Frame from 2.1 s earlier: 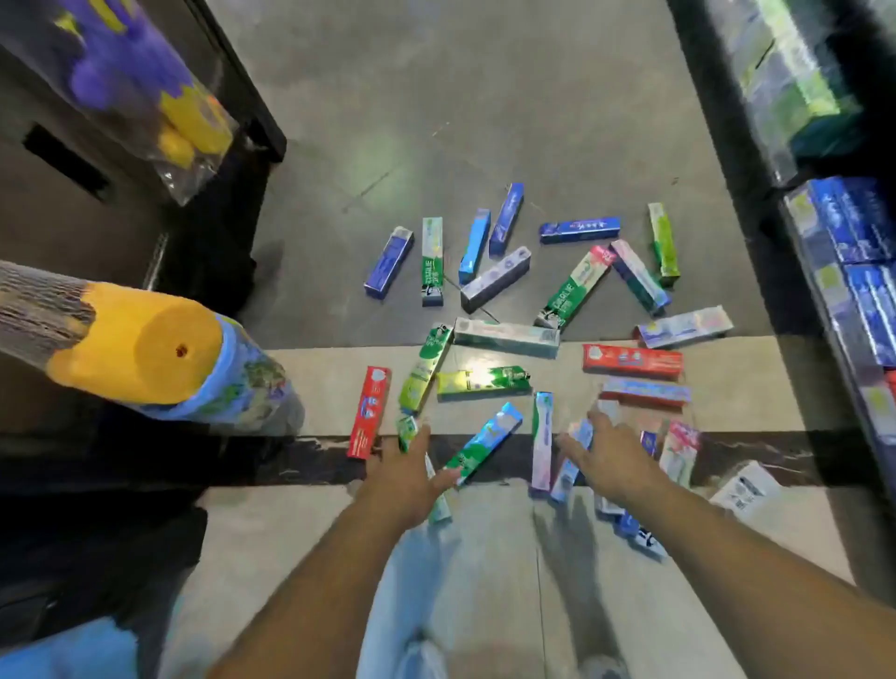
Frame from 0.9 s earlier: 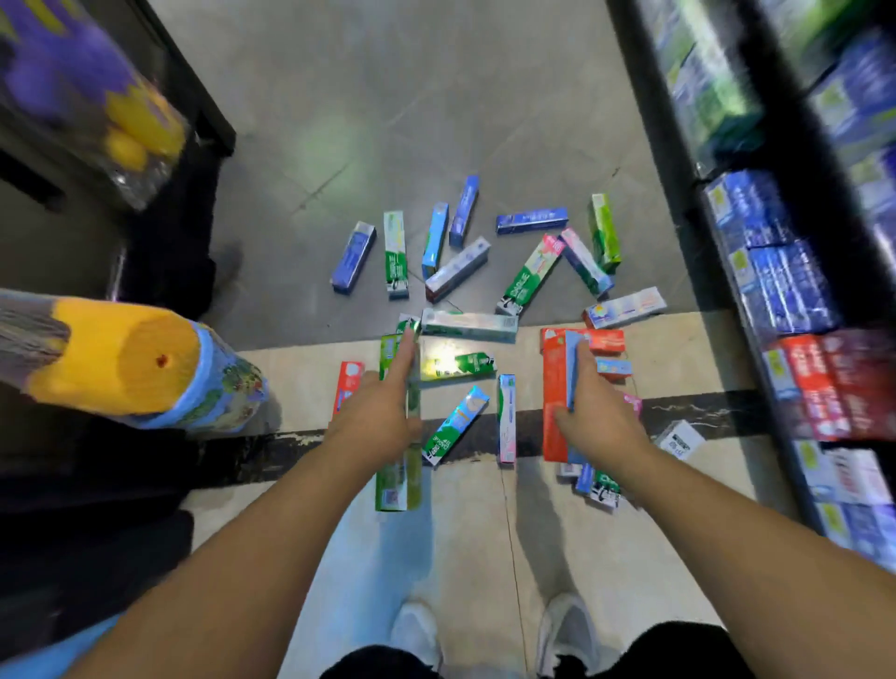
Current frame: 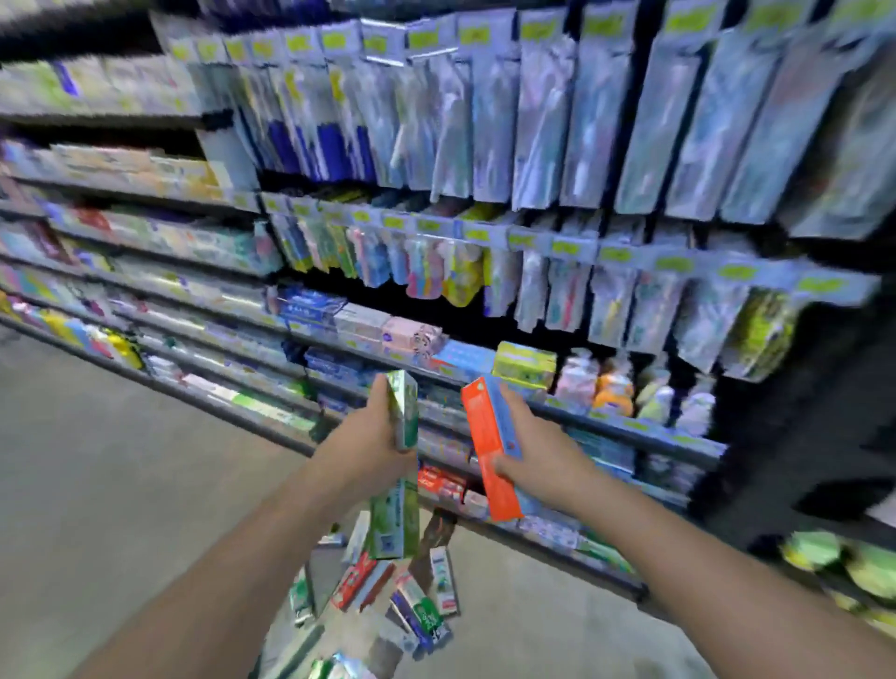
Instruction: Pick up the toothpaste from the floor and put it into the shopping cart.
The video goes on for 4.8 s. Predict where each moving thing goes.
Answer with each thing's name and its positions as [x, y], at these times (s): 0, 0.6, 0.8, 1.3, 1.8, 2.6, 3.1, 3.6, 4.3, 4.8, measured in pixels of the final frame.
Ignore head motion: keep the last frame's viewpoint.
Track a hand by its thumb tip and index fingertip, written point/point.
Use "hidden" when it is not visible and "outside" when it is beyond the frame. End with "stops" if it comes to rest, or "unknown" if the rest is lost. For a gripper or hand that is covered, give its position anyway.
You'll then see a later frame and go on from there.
green toothpaste box: [398, 469] outside outside outside outside outside outside outside outside hidden
orange-red and light blue toothpaste box: [493, 448] outside outside outside outside outside outside outside outside hidden
left hand: [419, 449]/[393, 384] outside outside outside outside outside outside outside outside unknown
right hand: [490, 460]/[496, 376] outside outside outside outside outside outside outside outside unknown

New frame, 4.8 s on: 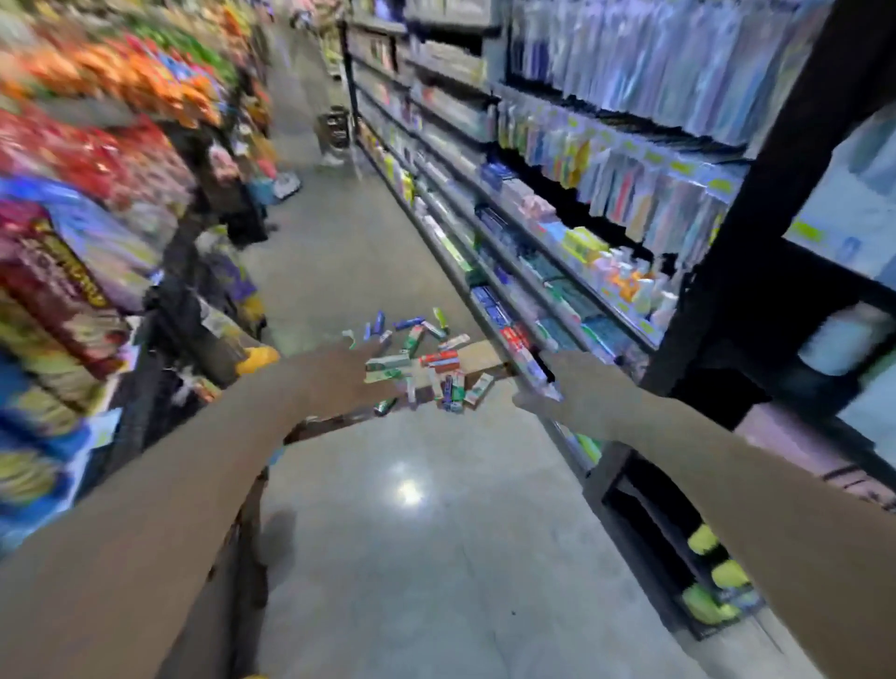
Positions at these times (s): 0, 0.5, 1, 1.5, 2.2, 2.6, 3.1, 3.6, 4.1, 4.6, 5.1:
sky blue and green toothpaste box: hidden [388, 398] [388, 398] [388, 398] [388, 398] [388, 398] [390, 393] [382, 291] [417, 190] [513, 207] [644, 329]
blue, green and pink Darlie toothpaste box: hidden [409, 389] [409, 389] [409, 389] [409, 389] [409, 389] [407, 383] [410, 282] [443, 189] [533, 215] [656, 364]
left hand: [412, 390]/[379, 342] [394, 310]/[359, 294] [389, 266]/[369, 251] [368, 239]/[354, 233] [384, 308]/[371, 308] [392, 374]/[381, 370] [392, 392]/[384, 389] [390, 283]/[378, 284] [420, 186]/[416, 182] [516, 206]/[516, 196] [644, 333]/[672, 313]

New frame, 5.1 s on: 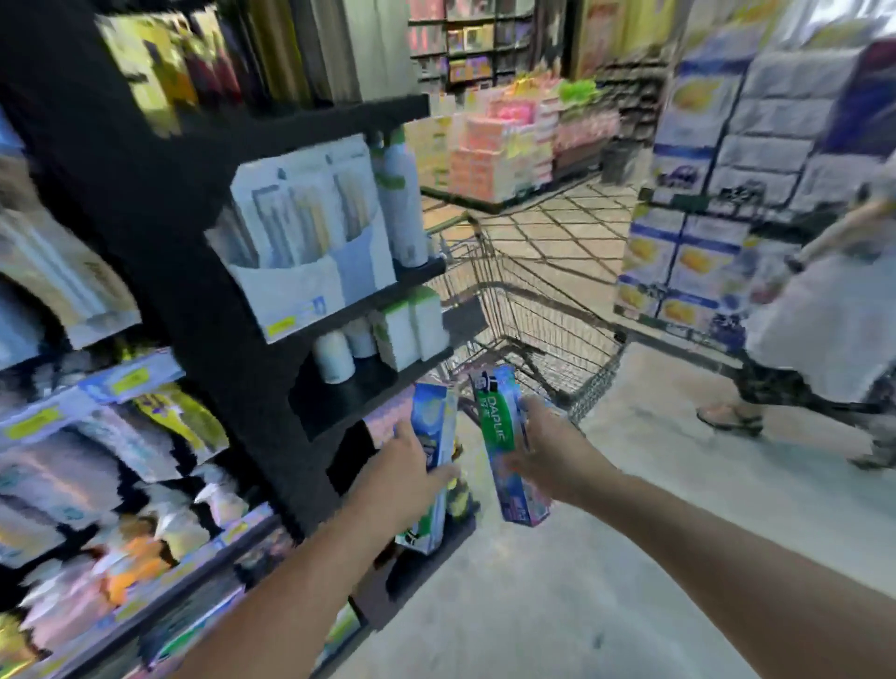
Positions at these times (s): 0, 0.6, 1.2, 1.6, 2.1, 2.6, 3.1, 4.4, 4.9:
sky blue and green toothpaste box: [431, 466] [553, 343] [563, 292] [547, 310] [557, 394] [560, 409] [554, 406] [612, 295] hidden
blue, green and pink Darlie toothpaste box: [507, 444] [610, 330] [600, 275] [571, 288] [564, 365] [565, 391] [560, 392] [560, 392] hidden
left hand: [458, 459]/[413, 435] [576, 333]/[546, 319] [580, 276]/[556, 273] [558, 295]/[544, 296] [558, 376]/[550, 381] [557, 392]/[553, 395] [548, 382]/[541, 390] [554, 271]/[500, 288] [583, 562]/[531, 640]
right hand: [506, 459]/[520, 419] [601, 339]/[617, 316] [596, 280]/[605, 266] [568, 294]/[570, 283] [564, 369]/[564, 361] [562, 395]/[561, 390] [560, 379]/[558, 379] [556, 263]/[520, 252] unknown

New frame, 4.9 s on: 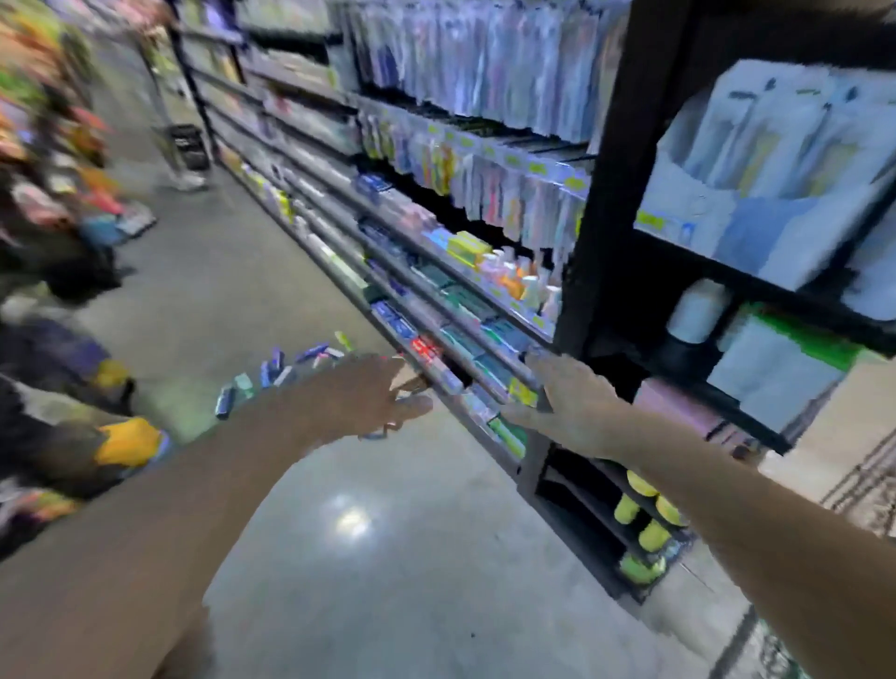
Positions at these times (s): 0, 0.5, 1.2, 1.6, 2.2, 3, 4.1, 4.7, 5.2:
white Colgate toothpaste box: hidden [348, 415] [348, 415] [348, 415] [348, 415] [345, 407] [317, 330] [322, 204] [424, 223]
pink, white and green Darlie toothpaste box: hidden [375, 418] [375, 418] [375, 418] [375, 418] [375, 417] [359, 340] [356, 229] [444, 253]
left hand: [431, 403]/[402, 381] [264, 364]/[231, 345] [261, 288]/[233, 287] [258, 245]/[243, 242] [305, 274]/[291, 283] [350, 401]/[332, 400] [320, 324]/[311, 323] [327, 205]/[329, 200] [430, 223]/[446, 218]

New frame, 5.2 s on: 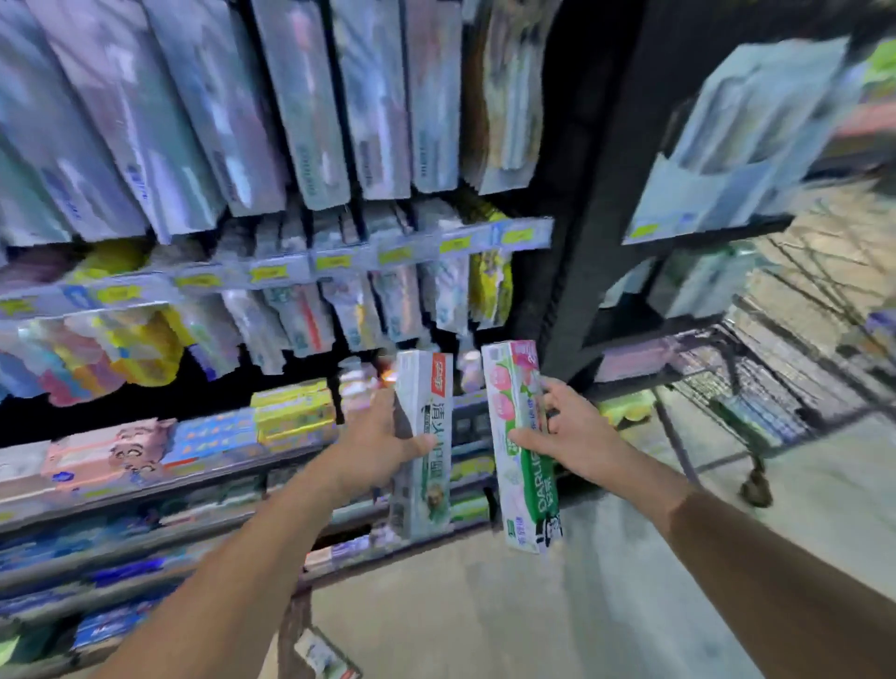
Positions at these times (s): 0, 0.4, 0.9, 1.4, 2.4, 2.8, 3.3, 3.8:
white Colgate toothpaste box: [424, 442] [792, 412] outside outside [799, 382] [785, 403] [794, 395] [888, 324]
pink, white and green Darlie toothpaste box: [521, 445] outside outside outside [812, 368] [784, 396] [788, 400] outside
left hand: [437, 432]/[415, 401] [807, 408]/[771, 368] outside outside [803, 380]/[773, 378] [797, 403]/[759, 402] [790, 399]/[782, 403] [852, 277]/[804, 283]
right hand: [505, 437]/[516, 385] outside outside outside [809, 370]/[808, 357] [786, 395]/[787, 391] [801, 399]/[796, 399] [874, 264]/[857, 272]

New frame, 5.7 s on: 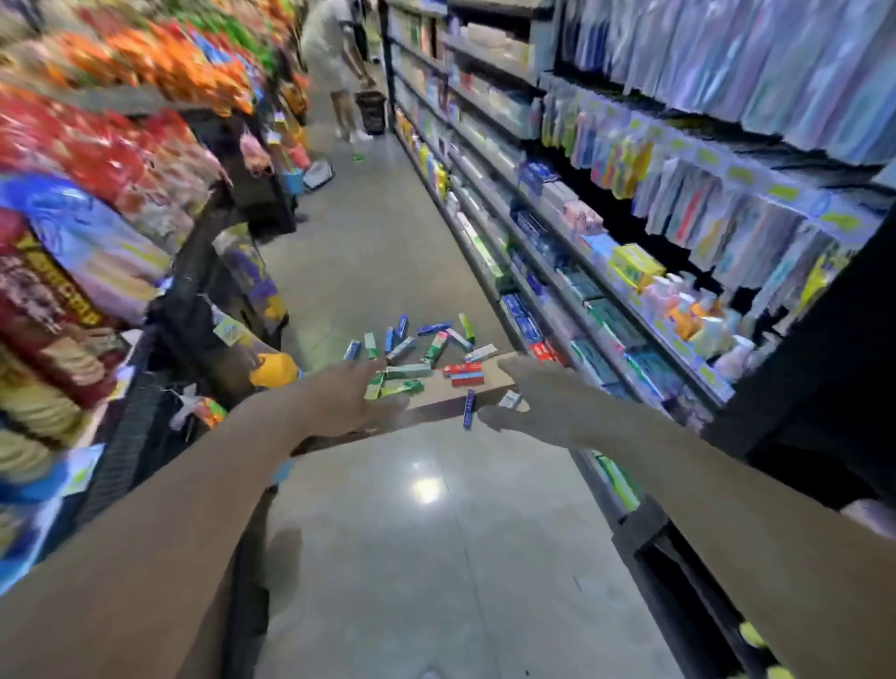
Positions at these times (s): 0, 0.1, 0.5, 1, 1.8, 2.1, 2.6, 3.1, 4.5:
red toothpaste box: hidden [351, 420] [351, 420] [351, 420] [351, 420] [351, 420] [351, 420] [347, 413] [474, 211]
lime green Darlie toothpaste box: [402, 388] [402, 388] [402, 388] [402, 388] [402, 388] [402, 388] [402, 388] [395, 387] [501, 225]
left hand: [420, 400]/[385, 358] [377, 370]/[348, 337] [341, 300]/[324, 284] [361, 242]/[340, 245] [338, 284]/[327, 283] [349, 334]/[336, 332] [358, 399]/[346, 389] [354, 399]/[339, 385] [477, 198]/[498, 162]

